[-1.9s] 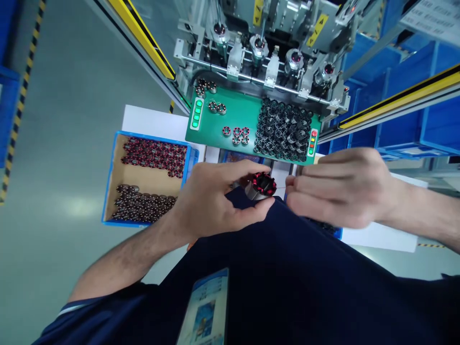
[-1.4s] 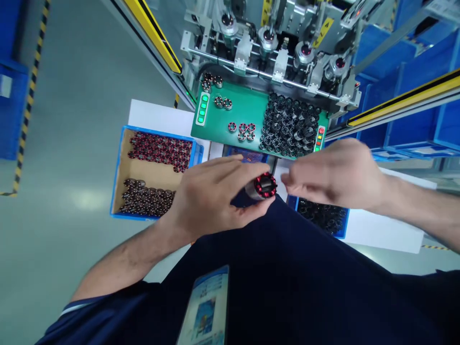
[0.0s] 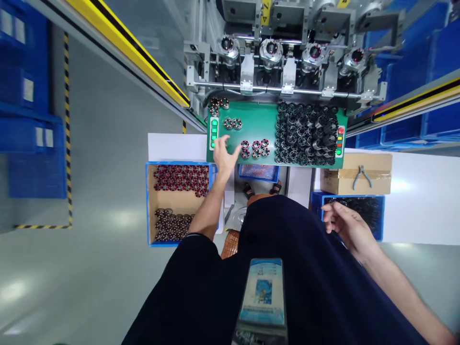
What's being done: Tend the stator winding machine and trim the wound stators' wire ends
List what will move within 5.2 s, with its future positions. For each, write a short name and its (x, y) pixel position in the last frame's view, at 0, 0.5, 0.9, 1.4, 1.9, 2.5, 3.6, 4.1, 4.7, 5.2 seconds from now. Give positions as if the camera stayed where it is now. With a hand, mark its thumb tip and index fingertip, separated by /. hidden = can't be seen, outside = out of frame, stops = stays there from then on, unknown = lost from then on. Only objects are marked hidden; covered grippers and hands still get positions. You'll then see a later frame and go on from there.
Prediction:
copper-wound stator: (228, 124) (225, 138) (339, 217) (398, 262) (411, 224) (382, 243) (391, 252) (386, 265) (399, 276) (359, 244)
left hand: (239, 146)/(230, 136) (234, 138)/(230, 137) (320, 210)/(340, 191) (334, 256)/(357, 263) (329, 227)/(329, 230) (351, 227)/(345, 226) (349, 248)/(329, 206) (361, 251)/(408, 241) (352, 255)/(449, 267) (377, 238)/(377, 228)
right hand: (330, 202)/(321, 209) (335, 200)/(330, 208) (349, 222)/(324, 170) (370, 244)/(344, 209) (413, 225)/(379, 191) (380, 247)/(360, 202) (373, 252)/(366, 198) (368, 256)/(376, 240) (372, 266)/(375, 240) (401, 222)/(381, 217)

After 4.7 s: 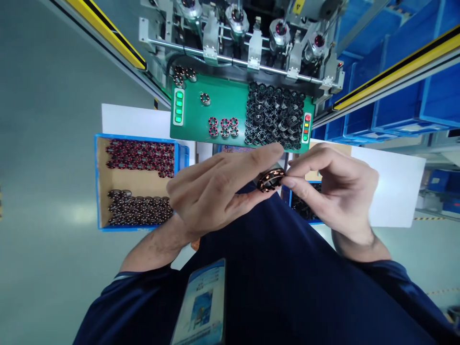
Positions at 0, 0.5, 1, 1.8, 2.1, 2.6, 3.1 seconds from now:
copper-wound stator: (270, 178) (261, 169) (257, 164) (258, 176) (256, 180) (263, 182) (260, 188)
left hand: (271, 197)/(292, 149) (284, 172)/(274, 153) (282, 167)/(266, 146) (268, 166)/(268, 159) (265, 174)/(269, 164) (274, 200)/(259, 182) (272, 201)/(274, 181)
right hand: (277, 198)/(287, 179) (302, 154)/(301, 164) (275, 177)/(282, 169) (266, 166)/(263, 165) (266, 176)/(268, 172) (272, 190)/(283, 191) (304, 200)/(299, 175)

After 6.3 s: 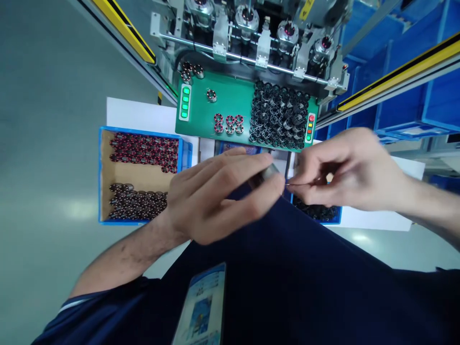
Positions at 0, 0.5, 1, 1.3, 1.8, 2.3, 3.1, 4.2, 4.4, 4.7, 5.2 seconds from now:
copper-wound stator: (267, 176) (237, 176) (187, 138) (202, 124) stops
copper-wound stator: (211, 96) (211, 96) (211, 96) (211, 96) (209, 95) (244, 153) (323, 146) (287, 163) (277, 171) (276, 181) (273, 166)
left hand: (269, 188)/(287, 194) (238, 182)/(255, 191) (195, 143)/(189, 133) (208, 129)/(204, 120) (214, 104)/(212, 100) (246, 165)/(259, 140) (258, 169)/(258, 171) (273, 189)/(257, 146) (282, 187)/(293, 154) (286, 186)/(294, 170) (301, 179)/(282, 150)
right hand: (277, 205)/(301, 201) (255, 207)/(274, 199) (251, 174)/(255, 177) (250, 186)/(253, 190) (247, 189)/(251, 196) (253, 162)/(258, 128) (316, 162)/(318, 119) (286, 183)/(281, 135) (274, 196)/(270, 141) (299, 169)/(298, 164) (286, 186)/(294, 169)

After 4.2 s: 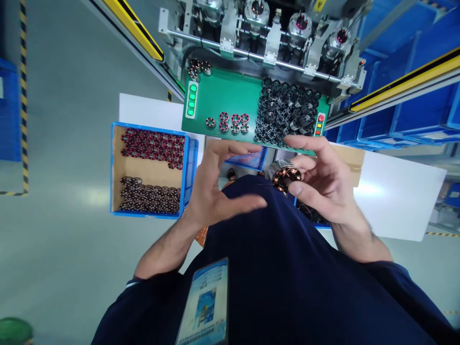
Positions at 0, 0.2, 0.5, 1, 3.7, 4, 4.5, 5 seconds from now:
copper-wound stator: (285, 176) (274, 186) (271, 197) (268, 183) (269, 188) (265, 179) (257, 181) (264, 180)
left hand: (271, 200)/(257, 154) (281, 198)/(292, 168) (285, 198)/(293, 185) (298, 196)/(281, 164) (279, 198)/(283, 180) (266, 182)/(278, 192) (264, 182)/(274, 176) (269, 187)/(278, 173)
right hand: (285, 195)/(284, 143) (272, 208)/(271, 149) (298, 183)/(299, 177) (284, 200)/(293, 184) (292, 211)/(346, 220) (304, 196)/(308, 196) (299, 199)/(323, 190) (288, 202)/(319, 198)

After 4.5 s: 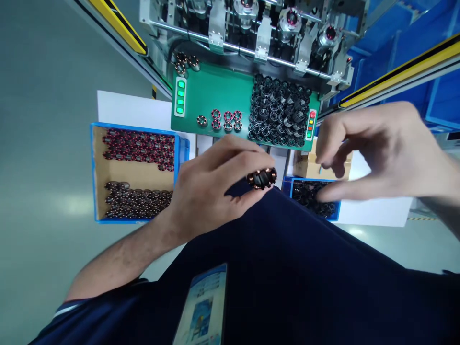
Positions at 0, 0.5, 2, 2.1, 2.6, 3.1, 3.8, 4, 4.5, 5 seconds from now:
copper-wound stator: (262, 177) (267, 177) (284, 181) (279, 183) (229, 193) (194, 199) (215, 172) (225, 172) (242, 175) (223, 168)
blue-handled wire cutters: hidden hidden hidden (315, 174) (261, 197) (230, 203) (245, 173) (256, 181) (264, 182) (248, 176)
left hand: (266, 178)/(276, 172) (271, 184)/(279, 169) (293, 182)/(290, 183) (293, 184)/(286, 185) (251, 200)/(236, 196) (213, 203)/(197, 202) (218, 170)/(217, 176) (226, 170)/(227, 176) (242, 175)/(242, 179) (223, 163)/(225, 172)
right hand: (305, 193)/(327, 183) (292, 197)/(321, 192) unknown

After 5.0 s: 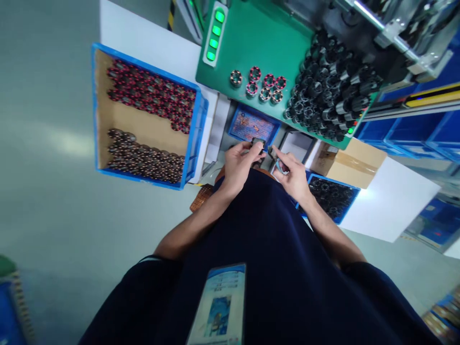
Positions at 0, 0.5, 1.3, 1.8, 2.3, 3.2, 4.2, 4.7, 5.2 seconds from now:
copper-wound stator: (236, 79) (236, 79) (236, 79) (240, 88) (284, 163) (281, 183) (309, 153) (299, 155) (175, 142)
copper-wound stator: (258, 147) (147, 146) hidden hidden hidden hidden hidden hidden hidden
blue-handled wire cutters: (279, 163) (268, 163) (267, 161) (292, 172) (315, 179) (310, 194) (310, 171) (307, 172) (274, 153)
left hand: (262, 141)/(257, 151) (153, 144)/(152, 145) (227, 97)/(227, 85) (248, 95)/(244, 97) (309, 169)/(294, 172) (303, 187)/(284, 196) (331, 157)/(302, 158) (317, 158)/(296, 156) (183, 138)/(181, 142)
right hand: (273, 169)/(271, 150) (265, 171)/(263, 158) (264, 170)/(262, 153) (286, 179)/(284, 159) (307, 192)/(301, 154) (302, 205)/(292, 174) (298, 177)/(306, 149) (295, 177)/(298, 151) (271, 163)/(269, 147)

